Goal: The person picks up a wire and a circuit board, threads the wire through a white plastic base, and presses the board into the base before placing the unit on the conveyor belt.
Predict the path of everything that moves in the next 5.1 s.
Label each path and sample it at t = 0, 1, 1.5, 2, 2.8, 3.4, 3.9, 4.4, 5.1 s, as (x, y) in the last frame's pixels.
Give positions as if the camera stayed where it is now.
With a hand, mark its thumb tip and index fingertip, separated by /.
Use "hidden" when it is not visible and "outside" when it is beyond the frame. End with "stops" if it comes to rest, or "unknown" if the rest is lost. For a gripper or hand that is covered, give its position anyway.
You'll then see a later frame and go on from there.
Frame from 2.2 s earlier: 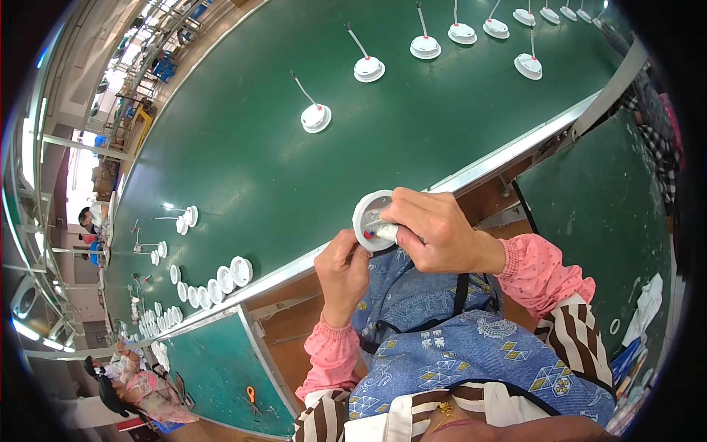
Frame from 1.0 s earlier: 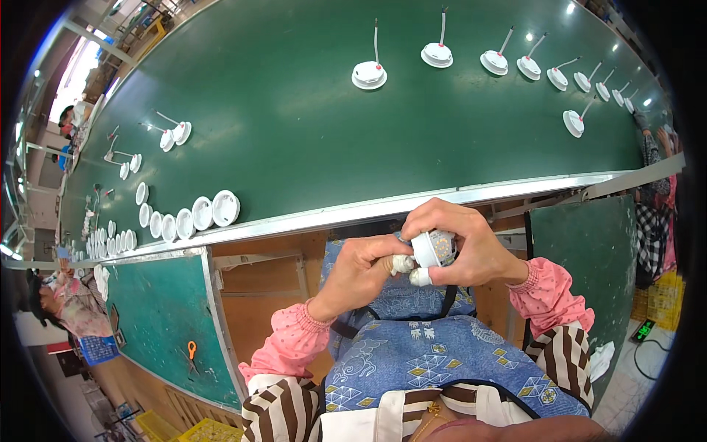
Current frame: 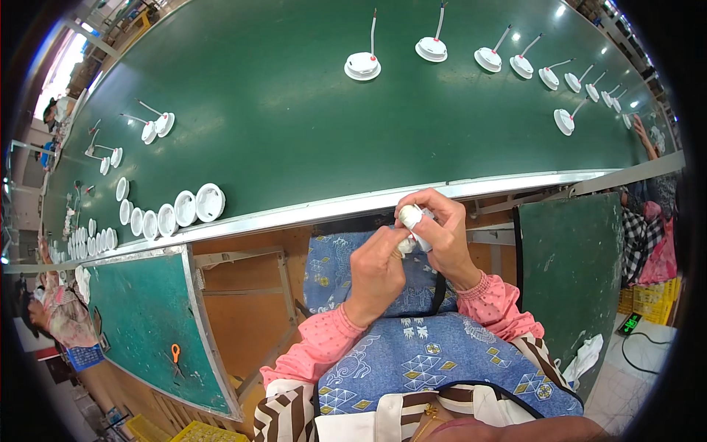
white plastic base with wired LED board: (419, 230) (401, 232) (401, 224) (409, 222) (388, 182) (383, 160) stops
left hand: (398, 242)/(408, 231) (382, 251)/(392, 241) (401, 246)/(399, 223) (400, 236)/(398, 213) unknown
right hand: (413, 220)/(403, 210) (397, 230)/(387, 215) (393, 220)/(390, 204) (403, 217)/(402, 207) (374, 179)/(378, 169) unknown

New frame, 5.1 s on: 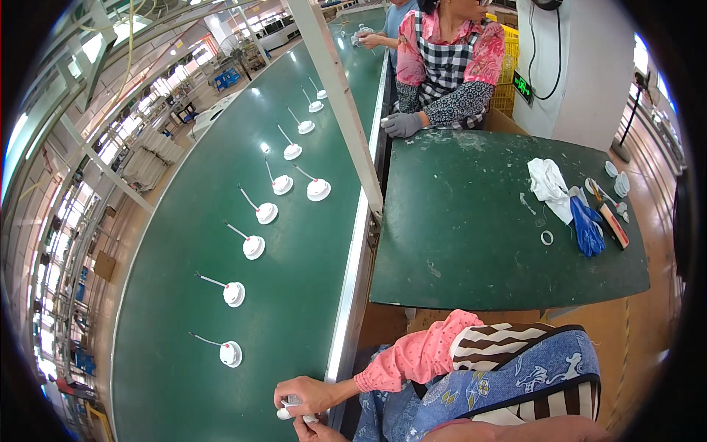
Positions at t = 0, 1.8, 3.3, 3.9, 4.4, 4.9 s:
white plastic base with wired LED board: (294, 407) (302, 380) (326, 388) (334, 386) (336, 391) (333, 405)
left hand: (306, 413)/(303, 411) (315, 392)/(311, 386) (329, 398)/(323, 389) (342, 397)/(338, 388) (347, 402)/(348, 394) (349, 420)/(315, 413)

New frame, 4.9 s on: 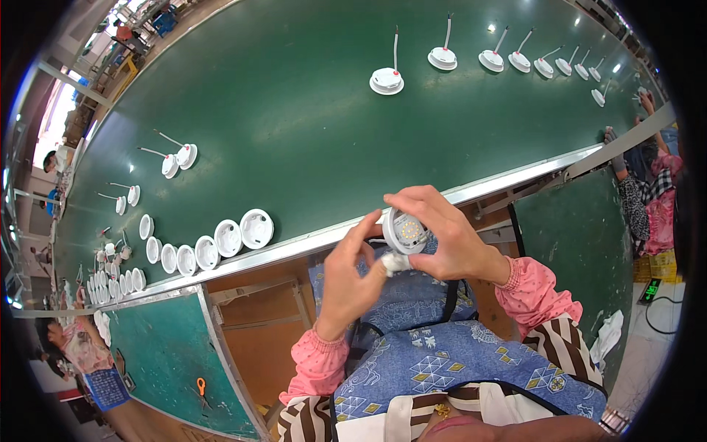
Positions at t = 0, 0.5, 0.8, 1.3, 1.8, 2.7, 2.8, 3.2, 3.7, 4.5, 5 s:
white plastic base with wired LED board: (405, 230) (393, 235) (392, 239) (399, 242) (399, 235) (399, 231) (398, 242) (399, 240) (403, 234) (414, 151) (401, 126)
left hand: (389, 256)/(375, 215) (400, 251)/(377, 213) (386, 248)/(377, 224) (388, 243)/(383, 223) (391, 239)/(386, 217) (389, 242)/(376, 209) (382, 243)/(378, 214) (384, 242)/(384, 219) (386, 238)/(379, 213) (136, 250)/(111, 239) (124, 247)/(117, 250)
right hand: (415, 253)/(391, 201) (424, 236)/(412, 224) (416, 236)/(407, 224) (415, 239)/(402, 217) (411, 231)/(406, 214) (411, 224)/(407, 210) (408, 228)/(403, 213) (410, 231)/(399, 219) (406, 222)/(399, 215) (412, 146)/(408, 136) (398, 119)/(399, 117)

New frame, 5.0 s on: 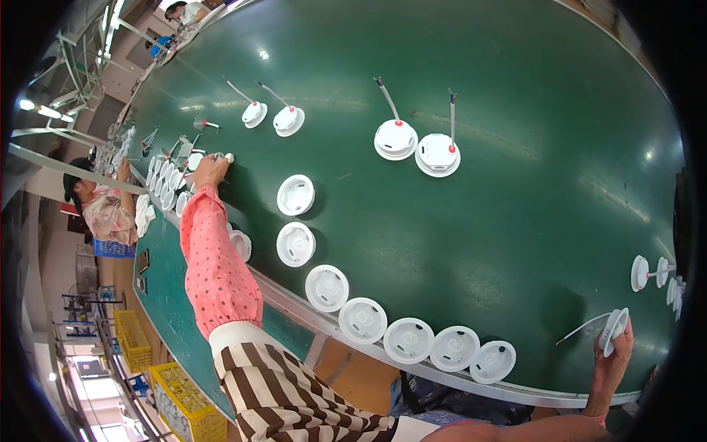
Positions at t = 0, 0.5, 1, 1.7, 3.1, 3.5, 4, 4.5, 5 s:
white plastic base with wired LED board: (613, 331) (606, 342) (601, 432) (582, 436) (580, 396) (619, 402) (598, 433) (591, 440) (591, 441)
bunch of wired LED boards: (217, 159) (234, 144) (625, 334) hidden hidden hidden hidden hidden hidden
white plastic base: (493, 361) (493, 361) (493, 361) (493, 361) (609, 354) (645, 329) (655, 344) hidden hidden
white plastic base: (455, 348) (455, 348) (455, 348) (455, 348) (568, 262) (606, 253) (606, 253) (628, 286) (631, 374)
white plastic base: (409, 340) (409, 340) (409, 340) (409, 340) (587, 363) (635, 358) hidden hidden hidden
white plastic base: (362, 320) (362, 320) (362, 320) (362, 320) (565, 393) (618, 401) hidden hidden hidden
left hand: (228, 159)/(216, 154) (219, 156)/(222, 145) (611, 341)/(619, 336) (443, 307)/(452, 261) (559, 319)/(578, 284) (628, 341)/(644, 317) (606, 366)/(637, 334) (628, 304)/(650, 280) (635, 349)/(647, 322)
right hand: (618, 329)/(617, 317) (611, 345)/(611, 323) (598, 426)/(603, 411) (584, 435)/(587, 423) (569, 381)/(570, 348) (614, 396)/(620, 376) (595, 426)/(599, 411) (590, 435)/(592, 422) (586, 435)/(590, 421)

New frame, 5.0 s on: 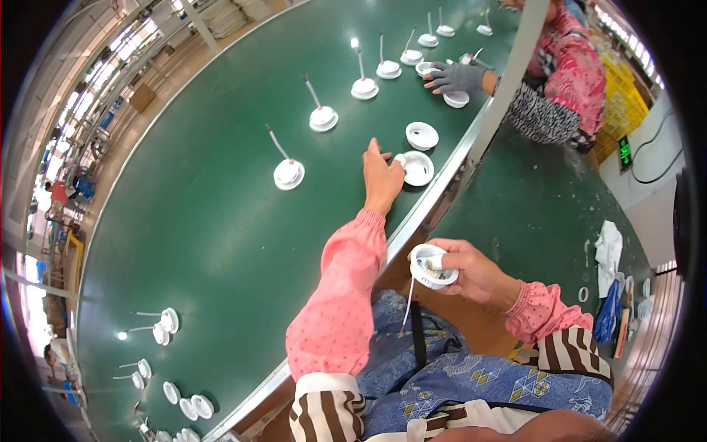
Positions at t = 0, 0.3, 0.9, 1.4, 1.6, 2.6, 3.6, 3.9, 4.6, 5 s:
white plastic base with wired LED board: (433, 265) (452, 261) (393, 293) (363, 332) (366, 336) (366, 319) (258, 213) stops
white plastic base: (415, 168) (431, 161) stops
left hand: (393, 162)/(371, 142) (385, 184)/(386, 177) (372, 315)/(376, 301) (366, 346)/(370, 336) (359, 346)/(365, 340) (300, 368)/(299, 358) (251, 201)/(238, 198) (179, 363)/(170, 356) outside outside
right hand: (437, 262)/(419, 256) (452, 261)/(437, 254) (395, 284)/(370, 276) (367, 347)/(338, 314) (358, 341)/(344, 325) (349, 281)/(342, 323) (372, 271)/(356, 280) (329, 312)/(321, 314) (284, 329)/(283, 332) (287, 322)/(285, 327)

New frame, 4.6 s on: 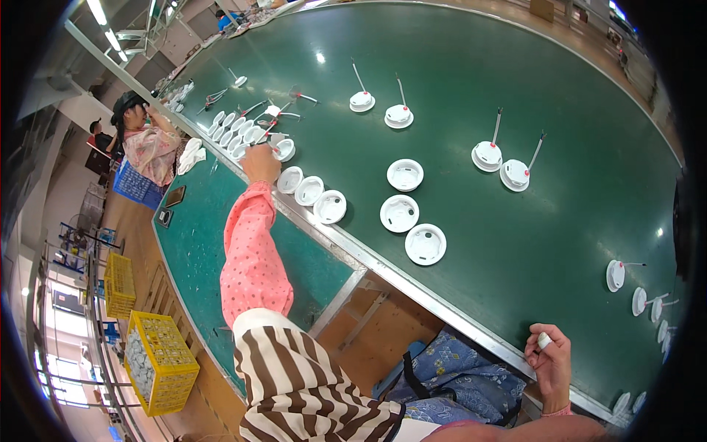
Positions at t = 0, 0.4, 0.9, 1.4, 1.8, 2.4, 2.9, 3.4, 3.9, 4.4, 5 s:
white plastic base: (425, 244) (425, 244) (425, 244) (425, 244) (425, 244) (425, 244) (525, 304) (531, 310) stops
white plastic base: (399, 213) (399, 213) (399, 213) (399, 213) (399, 213) (399, 213) (553, 259) (568, 270) stops
white plastic base: (404, 175) (404, 175) (404, 175) (404, 175) (404, 175) (404, 175) (568, 236) (602, 261) stops
pair of wired LED boards: (265, 137) (250, 152) (242, 150) (504, 210) (605, 354) (599, 362) (610, 375) stops
LED board with wire: (273, 110) (273, 110) (273, 110) (273, 110) (273, 110) (273, 110) (273, 110) (273, 110) (282, 114) (441, 187) (550, 385)
LED board with wire: hidden hidden hidden hidden hidden hidden hidden hidden hidden (404, 207) (536, 251)
left hand: (267, 157)/(267, 153) (254, 161)/(248, 155) (247, 157)/(243, 155) (443, 209)/(449, 200) (581, 339)/(600, 329) (401, 182)/(402, 160) (548, 250)/(555, 222) (304, 132)/(291, 121) (293, 132)/(287, 125) (426, 174)/(434, 172) (521, 360)/(537, 358)
right hand: (543, 335)/(534, 330) (545, 333)/(537, 329) (546, 334)/(539, 331) (538, 352)/(533, 344) (524, 389)/(521, 379) (562, 344)/(571, 318) (585, 335)/(593, 315) (590, 342)/(594, 328) (589, 346)/(593, 330) (586, 344)/(589, 331) (542, 378)/(538, 353)

